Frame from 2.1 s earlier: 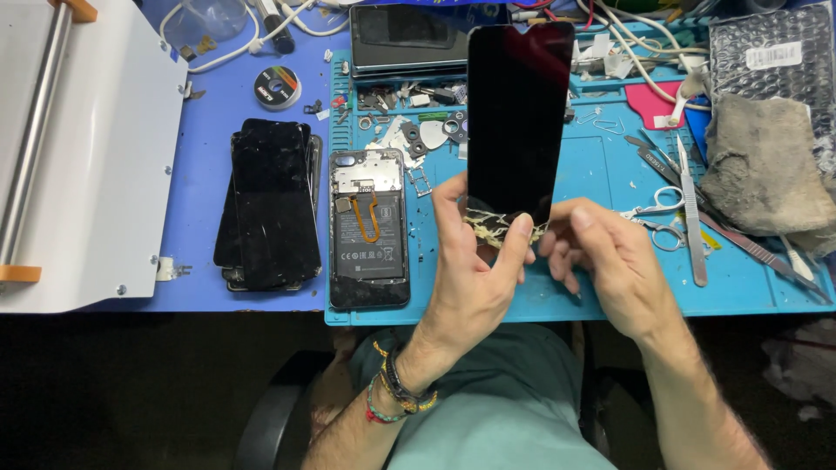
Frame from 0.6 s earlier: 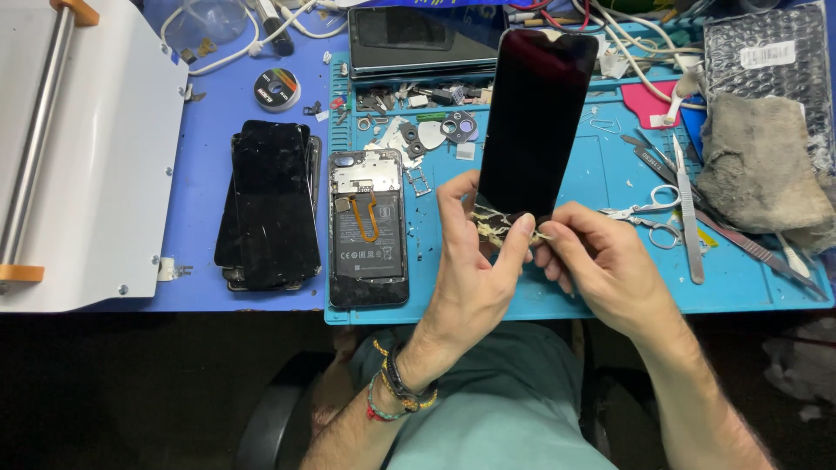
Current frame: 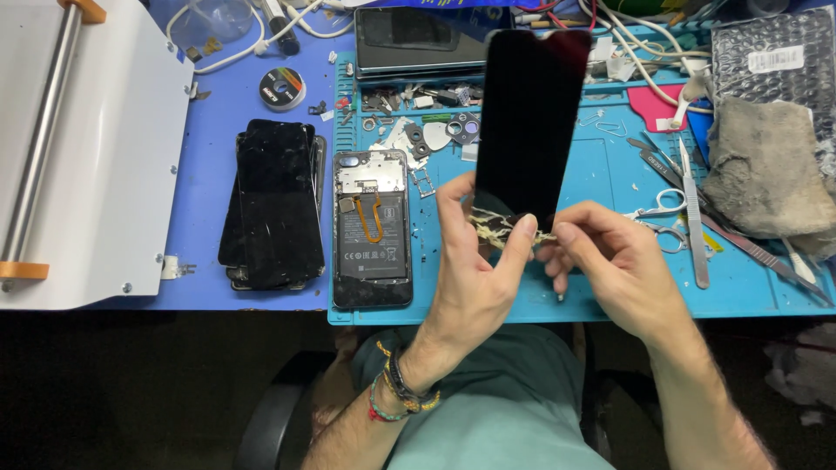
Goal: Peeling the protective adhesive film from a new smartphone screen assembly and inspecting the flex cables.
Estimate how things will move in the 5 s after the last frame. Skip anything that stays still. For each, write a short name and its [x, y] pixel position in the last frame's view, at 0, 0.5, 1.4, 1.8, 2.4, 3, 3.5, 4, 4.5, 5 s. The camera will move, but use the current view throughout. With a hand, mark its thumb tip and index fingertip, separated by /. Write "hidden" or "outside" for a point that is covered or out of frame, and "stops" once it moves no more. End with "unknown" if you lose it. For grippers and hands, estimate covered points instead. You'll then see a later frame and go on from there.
black smartphone screen panel: [529, 134] [515, 134] [534, 138] [543, 147] [544, 146] [545, 143] [552, 149] stops
yellowish stringy adhesive clump: [499, 231] [494, 229] [504, 239] [506, 244] [512, 245] [517, 246] [509, 247] [511, 249] [512, 250] [519, 250]
left hand: [529, 222]/[491, 182] [526, 220]/[485, 184] [523, 225]/[504, 184] [564, 236]/[522, 204] [540, 251]/[515, 193] [567, 260]/[530, 197] [559, 252]/[514, 187] [566, 252]/[521, 193] [570, 255]/[521, 194] [561, 261]/[533, 204]
right hand: [559, 227]/[551, 240] [617, 290]/[621, 276] [562, 214]/[562, 229] [576, 227]/[575, 253] [574, 219]/[572, 243] [582, 215]/[578, 237] [576, 217]/[573, 246] [577, 221]/[576, 250] [579, 223]/[577, 250] [586, 217]/[580, 238]

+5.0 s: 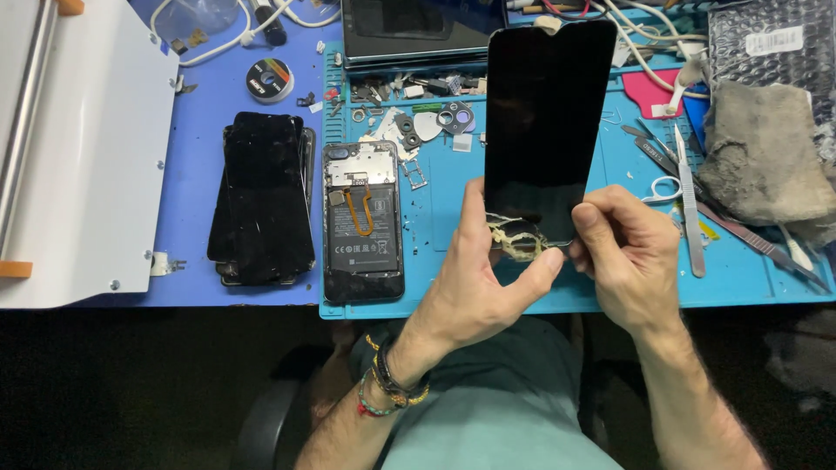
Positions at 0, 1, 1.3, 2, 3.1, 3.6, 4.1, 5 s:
left hand: [554, 252]/[526, 194] [545, 239]/[519, 189] [573, 254]/[523, 187] [557, 245]/[510, 176] [542, 243]/[520, 181] [542, 246]/[506, 179] [549, 245]/[500, 176] [538, 242]/[501, 177]

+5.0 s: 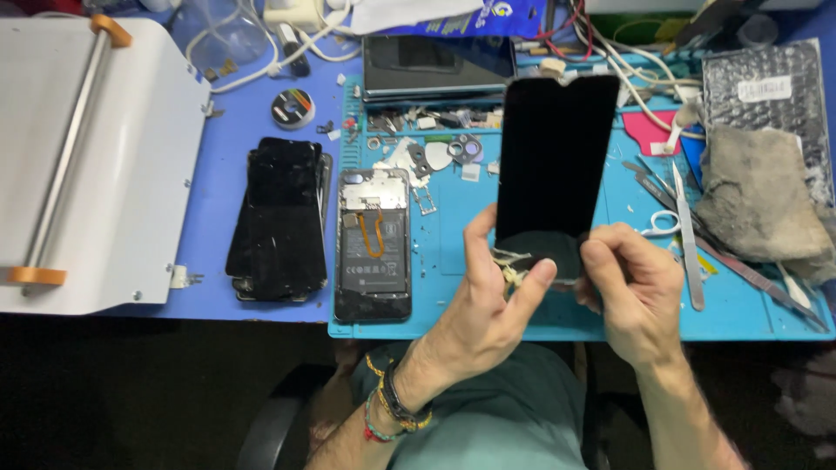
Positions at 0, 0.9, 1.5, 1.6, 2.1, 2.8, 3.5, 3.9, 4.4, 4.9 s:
black smartphone screen panel: [551, 180] [573, 192] [569, 195] [571, 192] [569, 183] [570, 183] [567, 183] [558, 187] [560, 187] [571, 181]
yellowish stringy adhesive clump: [511, 274] [520, 274] [517, 273] [518, 268] [527, 266] [528, 272] [520, 272] [521, 274] [526, 280] [529, 273]
left hand: [543, 269]/[509, 206] [551, 270]/[536, 203] [567, 277]/[533, 231] [559, 273]/[538, 233] [565, 269]/[539, 205] [562, 272]/[528, 198] [556, 269]/[532, 204] [544, 266]/[529, 206] [557, 276]/[540, 225] [565, 280]/[537, 218]
right hand: [591, 244]/[586, 267] [579, 248]/[585, 264] [576, 251]/[577, 259] [578, 247]/[579, 258] [582, 235]/[590, 247] [584, 238]/[594, 252] [580, 243]/[586, 248] [575, 240]/[583, 250] [582, 242]/[585, 249] [585, 240]/[592, 246]

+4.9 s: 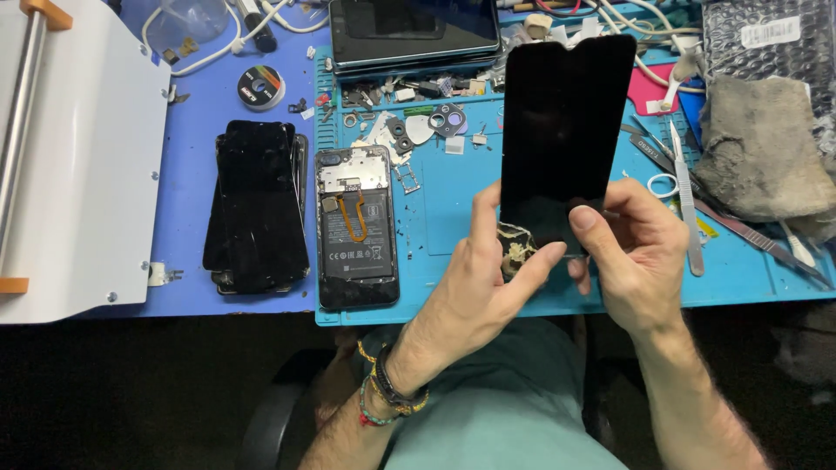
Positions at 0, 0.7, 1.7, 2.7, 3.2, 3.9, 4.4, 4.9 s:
black smartphone screen panel: [559, 148] [571, 143] [568, 144] [579, 136] [576, 138] [576, 137] [567, 145] [568, 143]
yellowish stringy adhesive clump: [517, 249] [513, 240] [521, 242] [524, 237] [514, 247] [523, 252] [517, 220] [508, 221]
left hand: [555, 255]/[524, 190] [543, 243]/[521, 185] [541, 259]/[522, 181] [544, 251]/[524, 181] [556, 258]/[513, 161] [553, 257]/[511, 152] [525, 230]/[498, 154] [538, 230]/[530, 184]
right hand: [576, 211]/[584, 216] [578, 208]/[585, 211] [582, 203]/[590, 212] [588, 199]/[597, 205] [587, 204]/[595, 212] [586, 200]/[595, 209] [574, 201]/[587, 212] [575, 204]/[585, 215]

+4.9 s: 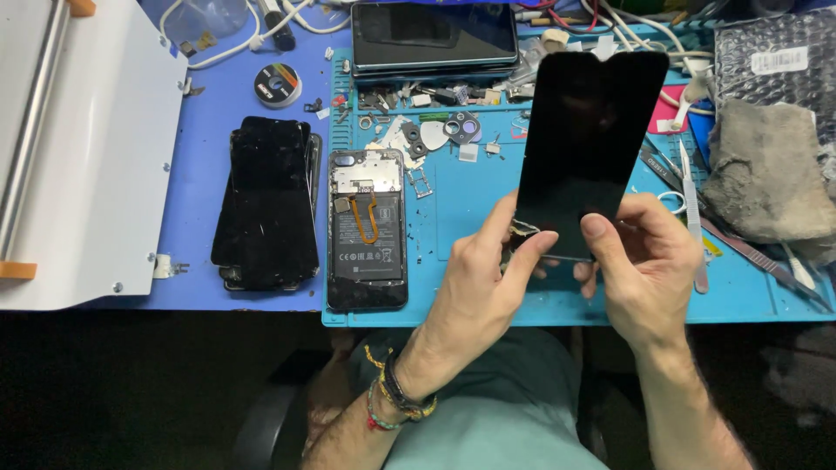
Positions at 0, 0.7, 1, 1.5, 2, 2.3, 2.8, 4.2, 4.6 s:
black smartphone screen panel: [584, 157] [577, 165] [579, 165] [590, 162] [607, 150] [608, 149] [617, 143] [610, 146] [600, 152]
yellowish stringy adhesive clump: [521, 230] [522, 234] [522, 234] [530, 236] [521, 258] [527, 224] [514, 251] [538, 240] [537, 240]
left hand: [551, 240]/[545, 195] [545, 238]/[523, 171] [532, 239]/[519, 157] [544, 245]/[531, 179] [586, 267]/[552, 207] [541, 235]/[533, 203] [560, 244]/[541, 239] [561, 250]/[548, 217] [542, 237]/[539, 237]
right hand: [588, 217]/[596, 227] [585, 225]/[586, 224] [591, 221]/[593, 223] [596, 218]/[600, 224] [601, 213]/[612, 228] [597, 214]/[610, 225] [610, 207]/[630, 229] [605, 208]/[615, 221] [600, 210]/[614, 218]

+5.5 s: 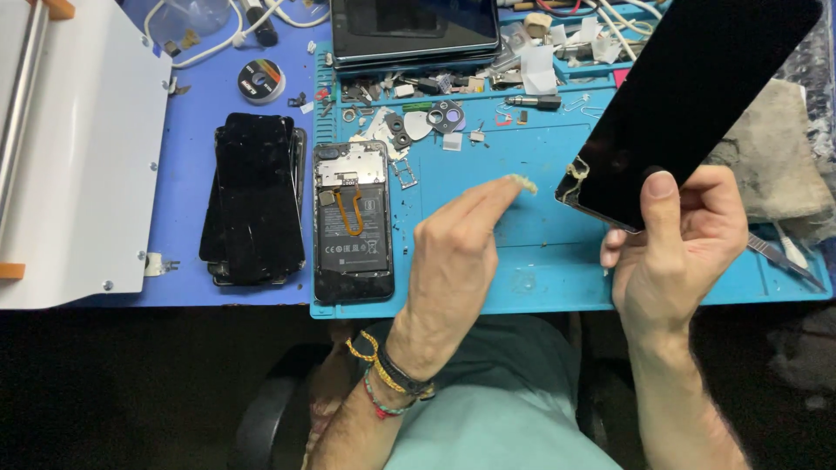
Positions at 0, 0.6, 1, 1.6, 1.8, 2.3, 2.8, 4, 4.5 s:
black smartphone screen panel: [682, 102] [639, 111] [597, 123] [588, 129] [576, 141] [581, 137] [581, 137] [593, 126] [586, 129]
yellowish stringy adhesive clump: [525, 184] [539, 218] [522, 209] [518, 205] [511, 211] [515, 208] [514, 207] [514, 202] [516, 209]
left hand: [477, 229]/[524, 184] [489, 194]/[499, 159] [544, 221]/[510, 221] [521, 221]/[516, 182] [537, 229]/[510, 234] [529, 228]/[524, 229] [508, 222]/[515, 232] [510, 220]/[510, 238] [539, 234]/[504, 223]
right hand: [659, 173]/[670, 201] [627, 176]/[636, 198] [592, 187]/[609, 205] [587, 192]/[604, 204] [580, 202]/[586, 208] [584, 196]/[590, 205] [581, 198]/[585, 204] [585, 190]/[601, 206] [589, 188]/[602, 206]

